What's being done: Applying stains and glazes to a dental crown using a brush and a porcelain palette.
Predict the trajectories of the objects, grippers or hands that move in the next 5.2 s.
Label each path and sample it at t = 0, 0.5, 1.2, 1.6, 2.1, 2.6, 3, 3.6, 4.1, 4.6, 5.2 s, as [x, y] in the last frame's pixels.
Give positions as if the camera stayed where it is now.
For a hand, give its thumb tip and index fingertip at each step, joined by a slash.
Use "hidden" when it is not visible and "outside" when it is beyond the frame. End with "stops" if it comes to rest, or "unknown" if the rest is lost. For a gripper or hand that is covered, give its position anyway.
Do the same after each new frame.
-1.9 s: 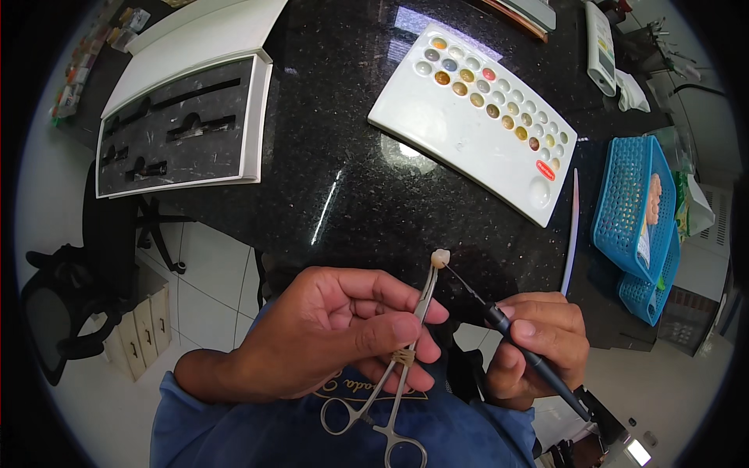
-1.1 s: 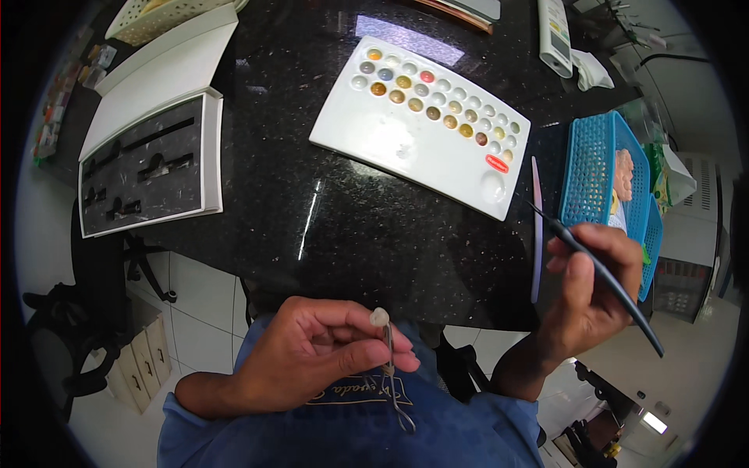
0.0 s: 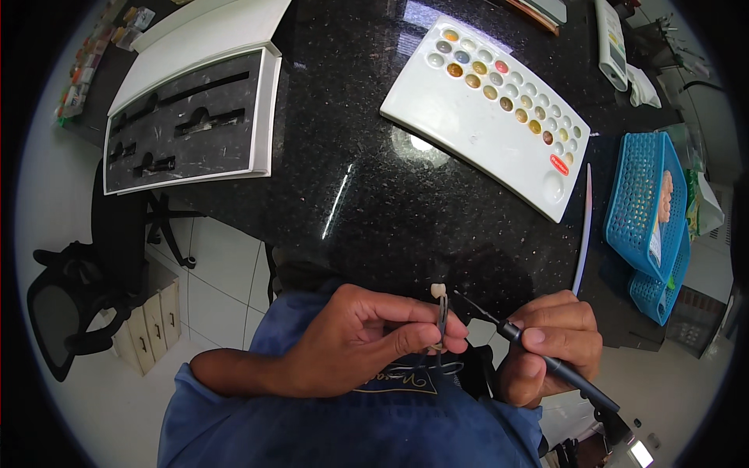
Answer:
metal locking forceps: [438, 347] hidden hidden [438, 350] [439, 350] [439, 352] [438, 352] hidden hidden hidden [431, 370]
black fine-tipped brush: [538, 352] [534, 358] [533, 358] [537, 351] [537, 353] [538, 352] [540, 352] [537, 357] [538, 353] [538, 351] [634, 289]
ivory dental crown: [438, 290] hidden hidden [442, 290] [443, 286] [442, 292] [443, 294] hidden hidden hidden [419, 294]
right hand: [509, 347]/[532, 330] [498, 347]/[517, 332] [501, 346]/[517, 332] [506, 341]/[522, 326] [506, 343]/[522, 328] [508, 340]/[524, 325] [509, 343]/[523, 326] [505, 346]/[523, 330] [505, 344]/[521, 329] [508, 343]/[520, 327] [620, 260]/[625, 246]

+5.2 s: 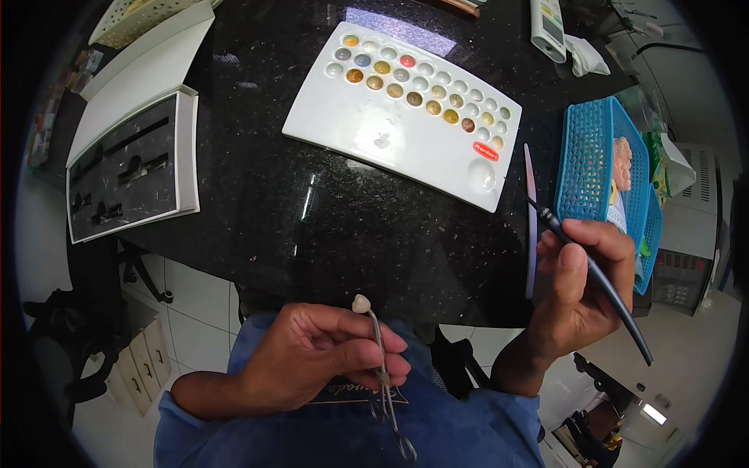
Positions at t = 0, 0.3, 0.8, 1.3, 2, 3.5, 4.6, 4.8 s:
metal locking forceps: [384, 378] [372, 377] [369, 375] [369, 377] stops
black fine-tipped brush: [594, 270] [581, 254] [568, 329] [488, 354] [489, 347] [586, 250] [487, 348] [486, 343]
ivory dental crown: [360, 304] [366, 296] [382, 288] [384, 291] [386, 293] [357, 293] [380, 284] [380, 284]
left hand: [376, 351]/[392, 346] [368, 345]/[393, 347] [367, 338]/[400, 343] [369, 340]/[402, 344] [373, 343]/[402, 344] [354, 346]/[388, 347] [358, 340]/[408, 341] [361, 339]/[402, 346]
right hand: [573, 242]/[578, 225] [552, 226]/[555, 215] [553, 331]/[570, 305] [457, 351]/[475, 330] [459, 353]/[476, 331] [554, 230]/[562, 217] [455, 345]/[474, 327] [456, 341]/[475, 327]

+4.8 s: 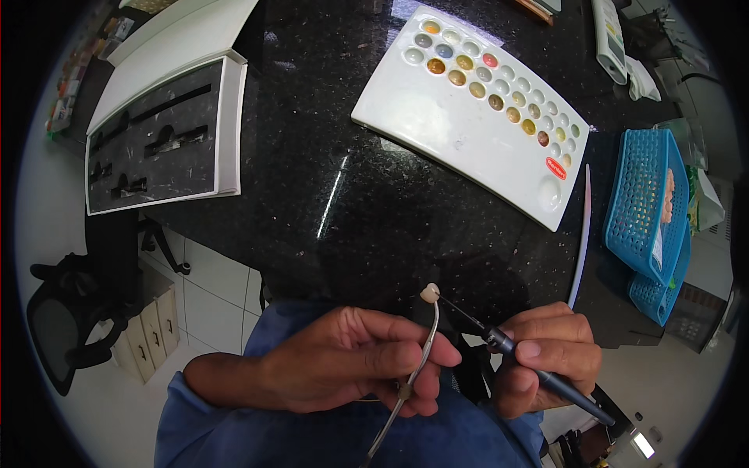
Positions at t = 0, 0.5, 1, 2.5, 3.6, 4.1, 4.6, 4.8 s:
metal locking forceps: [405, 392] [409, 393] [415, 393] [424, 391] [415, 380] stops
ivory dental crown: [429, 292] [435, 294] [440, 293] [448, 286] [438, 281] stops
left hand: [405, 349]/[443, 358] [408, 350]/[444, 356] [412, 352]/[444, 353] [422, 346]/[444, 348] [412, 335]/[444, 338] stops

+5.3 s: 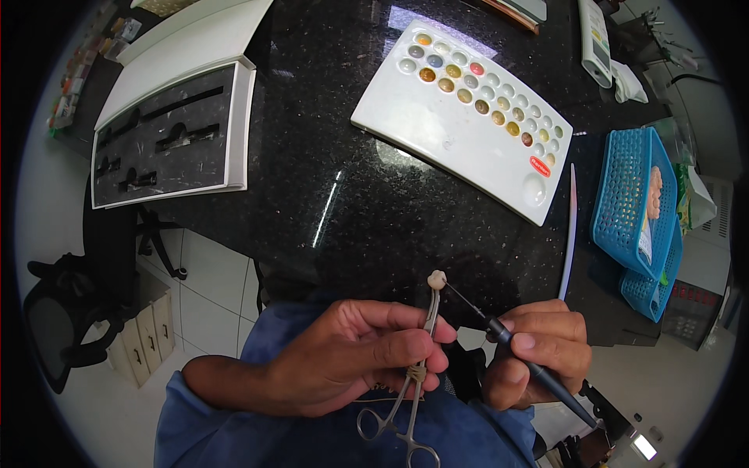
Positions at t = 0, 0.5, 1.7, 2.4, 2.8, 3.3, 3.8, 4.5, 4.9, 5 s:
metal locking forceps: [417, 372] [396, 320] [391, 322] [391, 317] [397, 312] [398, 313] [399, 312] [398, 312] [387, 314] [389, 314]
black fine-tipped brush: [524, 355] [536, 370] [618, 342] [619, 258] [621, 256] [517, 364] [515, 364] [517, 362] [619, 271] [617, 265]
ivory dental crown: [437, 280] [413, 311] [405, 319] [407, 313] [417, 305] [422, 304] [423, 305] [421, 305] [404, 308] [406, 311]
left hand: [413, 336]/[439, 334] [392, 330]/[397, 311] [382, 330]/[390, 313] [382, 327]/[386, 311] [388, 327]/[391, 308] [388, 327]/[391, 309] [390, 329]/[392, 310] [392, 329]/[392, 310] [381, 327]/[385, 312] [380, 327]/[385, 313]
right hand: [491, 350]/[515, 342] [527, 384]/[552, 355] [597, 347]/[612, 315] [595, 243]/[599, 227] [599, 241]/[603, 226] [491, 360]/[515, 348] [485, 356]/[506, 343] [490, 359]/[509, 345] [605, 262]/[611, 248] [598, 248]/[602, 236]

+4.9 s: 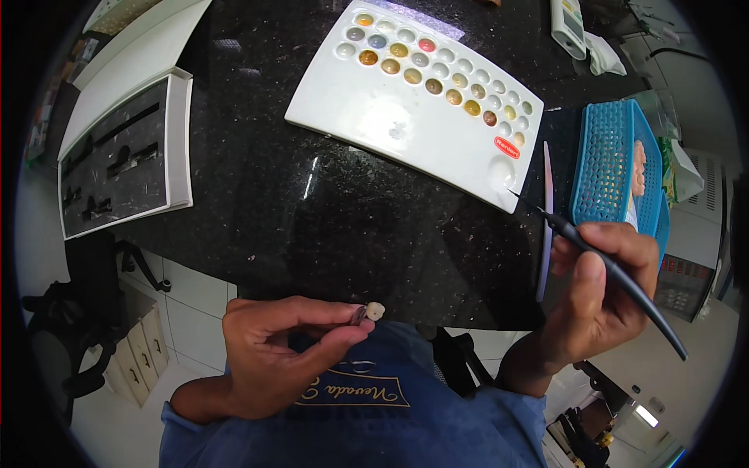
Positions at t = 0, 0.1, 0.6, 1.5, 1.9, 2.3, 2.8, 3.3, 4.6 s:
black fine-tipped brush: [609, 263] [606, 255] [603, 249] [502, 371] [499, 367] [501, 376] [496, 373] [497, 376] [502, 367]
ivory dental crown: [374, 310] [376, 313] [381, 315] [396, 307] [395, 307] [395, 309] [394, 309] stops
right hand: [592, 255]/[598, 236] [583, 238]/[588, 223] [578, 231]/[581, 217] [469, 361]/[489, 351] [473, 364]/[491, 350] [473, 379]/[491, 358] [463, 364]/[481, 353] [461, 366]/[479, 355] [473, 363]/[486, 353]

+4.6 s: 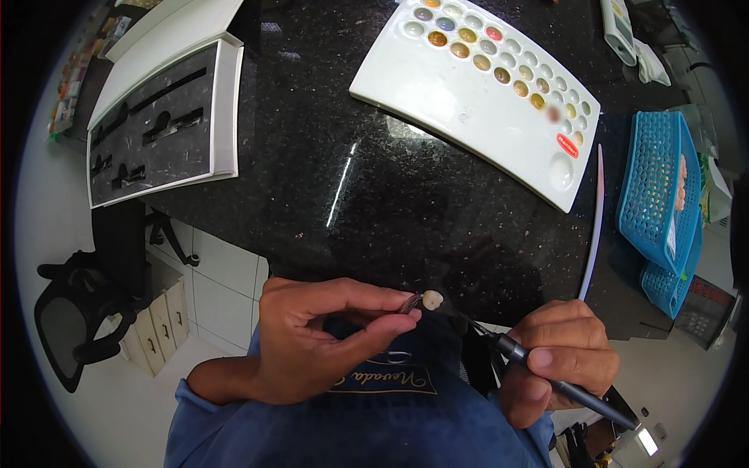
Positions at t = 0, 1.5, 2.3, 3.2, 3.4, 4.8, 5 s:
metal locking forceps: [408, 305] [401, 336] [400, 354] [385, 348] [382, 349] [335, 322] [327, 314]
black fine-tipped brush: [544, 370] [533, 368] [528, 378] [499, 370] [486, 370] hidden [701, 101]
ivory dental crown: [432, 300] [438, 290] [435, 283] [392, 260] [389, 266] [310, 182] [316, 170]
left hand: [400, 325]/[398, 303] [408, 348]/[402, 322] [408, 342]/[403, 315] [386, 311]/[409, 302] [384, 312]/[407, 303] [305, 259]/[353, 259] [300, 247]/[354, 248]
right hand: [516, 363]/[532, 354] [507, 358]/[518, 346] [500, 368]/[511, 356] [464, 355]/[487, 350] [457, 356]/[477, 354] unknown

